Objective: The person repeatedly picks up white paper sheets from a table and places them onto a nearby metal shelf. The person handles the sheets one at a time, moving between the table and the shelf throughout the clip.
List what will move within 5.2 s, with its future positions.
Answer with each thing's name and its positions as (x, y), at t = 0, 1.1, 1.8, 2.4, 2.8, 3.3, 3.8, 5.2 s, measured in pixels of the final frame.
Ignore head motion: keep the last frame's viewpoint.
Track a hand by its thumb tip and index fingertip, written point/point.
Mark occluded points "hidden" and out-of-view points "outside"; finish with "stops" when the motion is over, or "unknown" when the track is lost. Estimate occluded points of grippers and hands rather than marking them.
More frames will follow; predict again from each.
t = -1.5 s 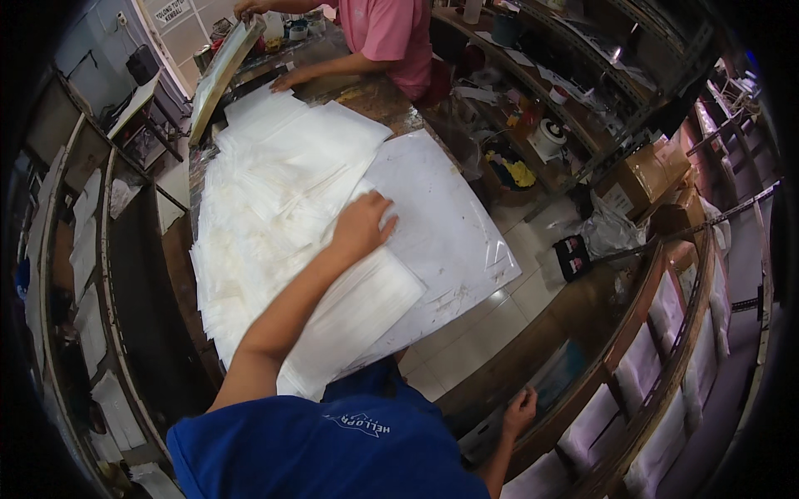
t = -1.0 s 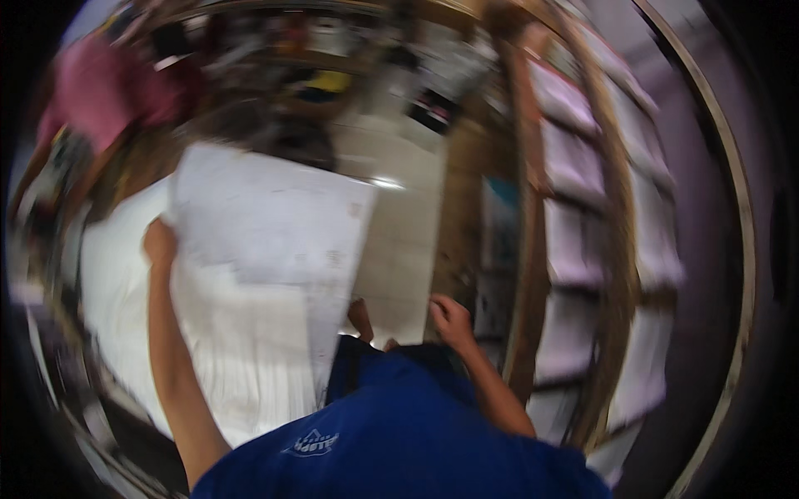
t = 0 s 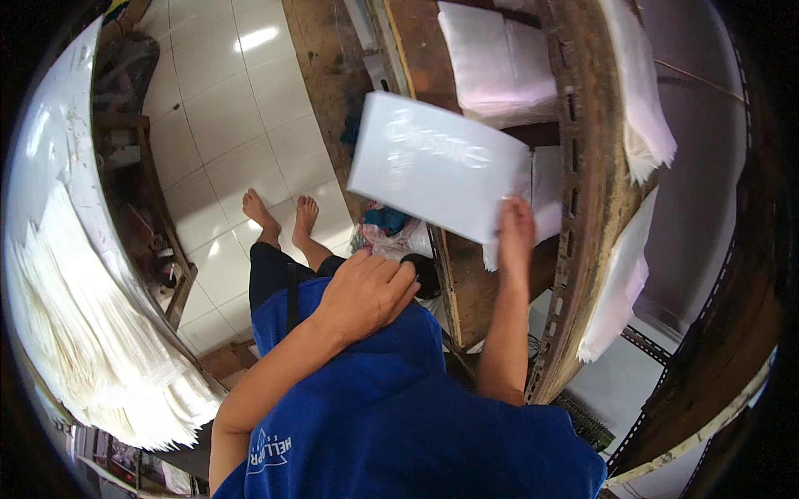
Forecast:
white translucent printed sheet: (437, 168) (514, 206) (514, 206) (514, 206) (514, 206) (514, 206) hidden hidden
white translucent printed sheet: hidden hidden hidden hidden hidden (332, 142) (476, 200) (510, 221)
left hand: (408, 284)/(400, 273) (310, 295)/(302, 288) (37, 266)/(25, 265) unknown
right hand: (503, 205)/(501, 199) (565, 228)/(566, 230) (271, 103)/(265, 98) (298, 123)/(296, 120) (173, 157)/(172, 140) (343, 180)/(351, 169) (512, 254)/(511, 251) (426, 158)/(424, 152)

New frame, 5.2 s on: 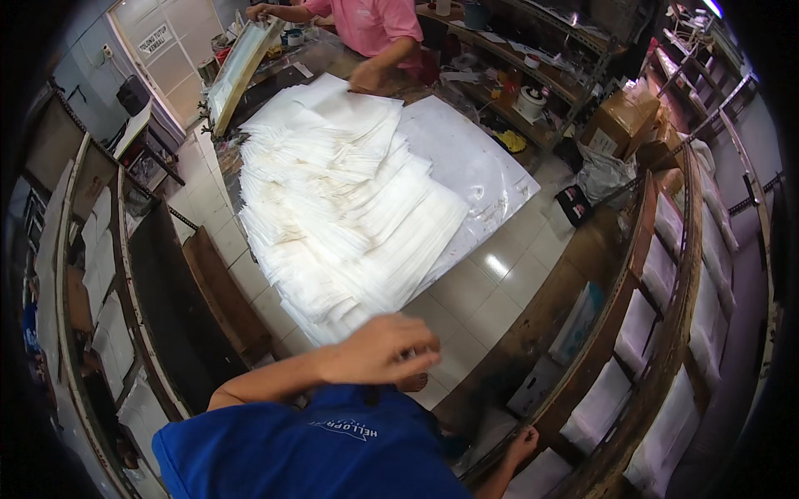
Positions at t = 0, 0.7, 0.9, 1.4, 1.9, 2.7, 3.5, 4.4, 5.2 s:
white translucent printed sheet: (365, 120) (378, 108) (380, 107) (430, 233) (399, 452) (366, 426) (368, 408) (331, 406) hidden
white translucent printed sheet: hidden hidden hidden hidden hidden hidden hidden (394, 109) (412, 298)
left hand: (433, 355)/(432, 346) (401, 134)/(402, 135) (407, 131)/(408, 134) (416, 293)/(410, 288) (414, 419)/(427, 436) (420, 360)/(434, 381) (294, 191)/(307, 195) (408, 143)/(413, 138) (381, 283)/(407, 286)
right hand: (525, 428)/(527, 426) (421, 441)/(424, 441) (405, 442)/(408, 442) (429, 325)/(459, 308) (421, 477)/(428, 477) (374, 476)/(374, 475) (406, 441)/(407, 439) (333, 443)/(342, 450) unknown

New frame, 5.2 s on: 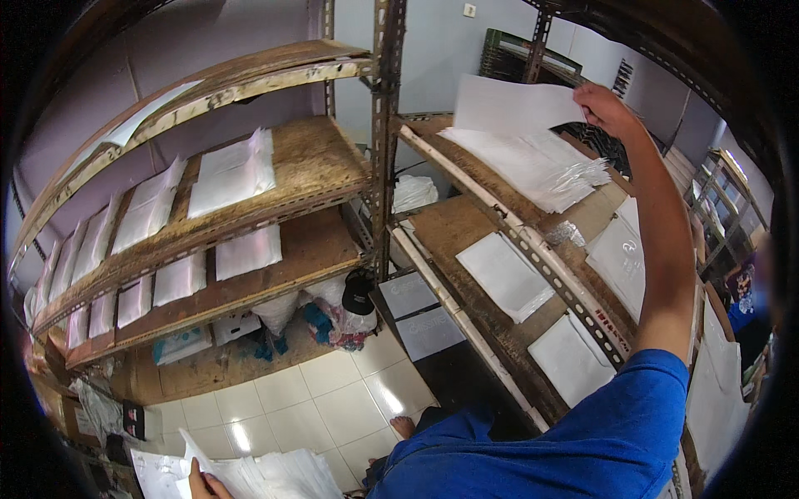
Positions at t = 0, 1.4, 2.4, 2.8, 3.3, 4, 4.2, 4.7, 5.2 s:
white translucent printed sheet: (194, 454) (297, 377) (255, 361) (304, 340) (333, 237) (531, 146) (530, 147) (528, 148) hidden
white translucent printed sheet: hidden hidden hidden hidden outside (200, 468) (211, 467) (220, 462) (227, 474)
left hand: (208, 476)/(197, 463) (303, 418)/(289, 397) outside outside outside (207, 495)/(200, 487) (213, 496)/(204, 488) (227, 497)/(222, 488) (283, 466)/(272, 465)
right hand: (574, 98)/(574, 97) (431, 163)/(424, 157) (199, 383)/(171, 343) (236, 353)/(222, 329) (322, 180)/(323, 171) (555, 140)/(566, 149) (556, 140)/(567, 141) (564, 146)/(569, 142) (279, 444)/(232, 407)

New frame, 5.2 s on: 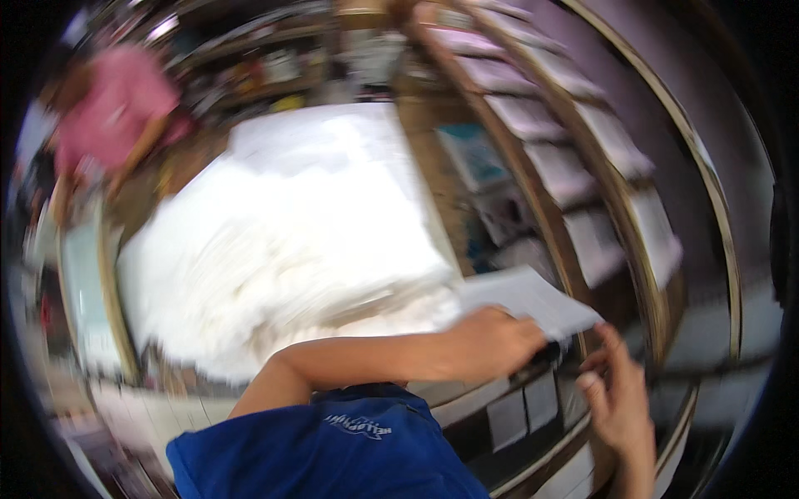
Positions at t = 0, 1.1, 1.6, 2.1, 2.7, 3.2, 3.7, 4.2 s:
white translucent printed sheet: (524, 303) (537, 269) (547, 300) (657, 388) hidden outside hidden hidden
white translucent printed sheet: hidden (166, 222) (200, 195) (285, 184) (439, 178) (551, 384) (549, 476) outside
left hand: (519, 354)/(520, 343) (233, 274)/(224, 264) (267, 179)/(256, 180) (267, 157)/(263, 155) (406, 195)/(404, 183) (520, 354)/(526, 339) (510, 449)/(520, 443) outside
right hand: (592, 378)/(609, 329) (619, 283)/(623, 253) (630, 321)/(631, 302) (688, 396)/(693, 381) unknown

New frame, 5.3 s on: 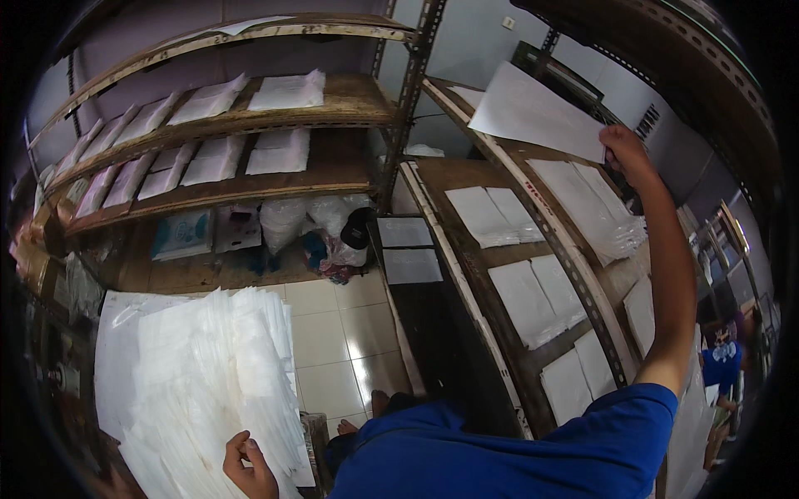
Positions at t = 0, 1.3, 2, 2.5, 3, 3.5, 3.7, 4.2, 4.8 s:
white translucent printed sheet: hidden (148, 483) (145, 395) (190, 428) (247, 409) (239, 410) (234, 405) (271, 296) (290, 290)
white translucent printed sheet: hidden hidden hidden hidden hidden hidden hidden outside (141, 456)
left hand: (249, 442)/(246, 432) (146, 434)/(147, 439) (159, 418)/(156, 419) (328, 441)/(321, 432) (232, 403)/(235, 376) (219, 411)/(221, 385) (214, 429)/(218, 405) (182, 489)/(183, 479) (160, 446)/(158, 448)

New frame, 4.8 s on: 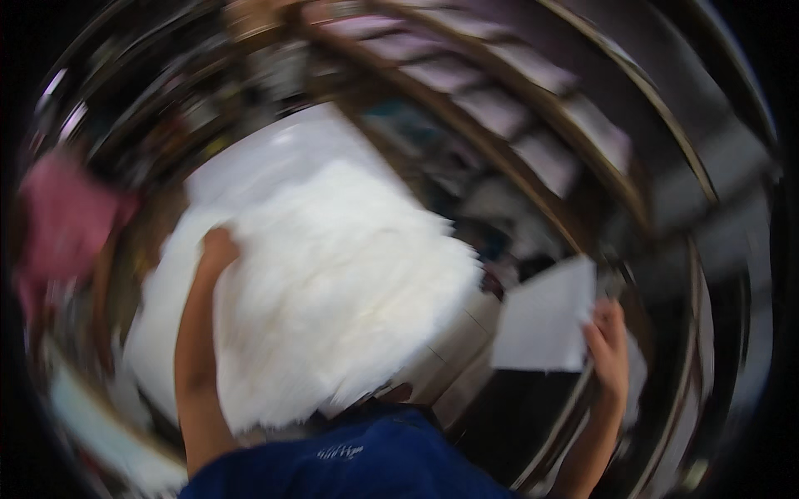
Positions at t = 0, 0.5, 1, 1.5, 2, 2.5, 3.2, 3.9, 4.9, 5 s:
white translucent printed sheet: (544, 318) (662, 407) hidden outside hidden hidden hidden hidden hidden hidden
white translucent printed sheet: (200, 235) (376, 196) (522, 375) (505, 444) (550, 496) outside hidden hidden hidden hidden
white translucent printed sheet: hidden hidden hidden hidden hidden hidden hidden (180, 361) (319, 284) (355, 320)
left hand: (228, 247)/(223, 245) (352, 233)/(340, 221) (499, 372)/(497, 355) (494, 429)/(493, 423) outside unknown
right hand: (585, 326)/(591, 309) (678, 351)/(676, 332) unknown

